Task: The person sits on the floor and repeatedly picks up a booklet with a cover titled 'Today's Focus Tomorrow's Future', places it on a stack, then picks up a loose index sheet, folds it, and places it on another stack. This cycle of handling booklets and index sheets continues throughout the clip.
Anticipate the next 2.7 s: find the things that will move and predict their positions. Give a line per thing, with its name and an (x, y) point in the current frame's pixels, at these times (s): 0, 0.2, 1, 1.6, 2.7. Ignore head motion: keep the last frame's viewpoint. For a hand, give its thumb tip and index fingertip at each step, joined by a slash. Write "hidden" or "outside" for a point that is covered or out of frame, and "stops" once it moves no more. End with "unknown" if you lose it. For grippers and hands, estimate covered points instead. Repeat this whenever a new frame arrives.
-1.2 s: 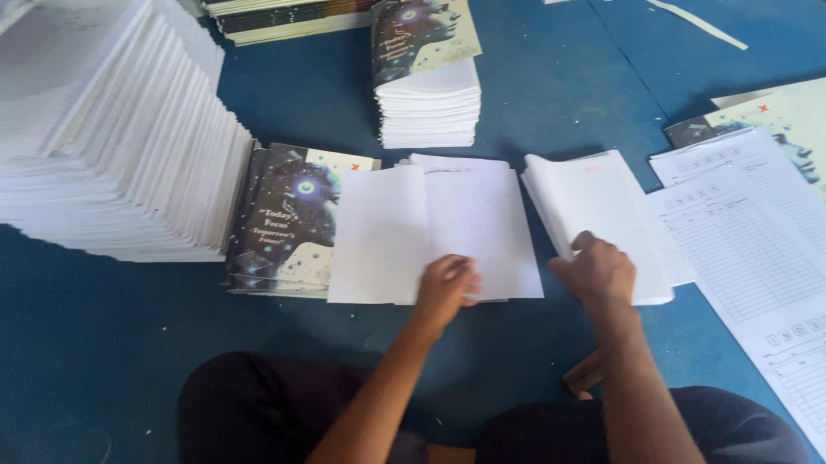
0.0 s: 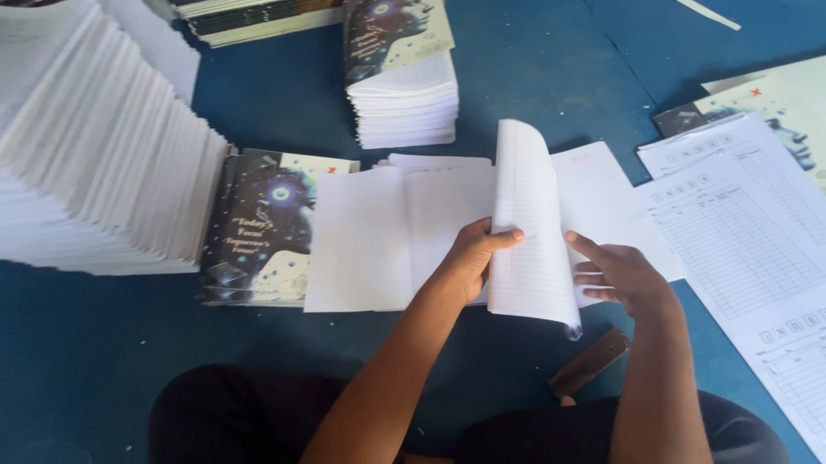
bundle of lined pages: (532, 226) (524, 217) (490, 225) (477, 232) (486, 224)
folded white index sheet: (408, 238) (408, 238) (379, 241) (368, 243) (441, 238)
left hand: (519, 233)/(522, 227) (494, 224)/(499, 217) (359, 295)/(357, 308) (353, 282)/(352, 269) (379, 243)/(362, 226)
right hand: (567, 239)/(589, 263) (565, 229)/(563, 225) (509, 245)/(522, 228) (500, 248)/(514, 232) (494, 248)/(486, 245)

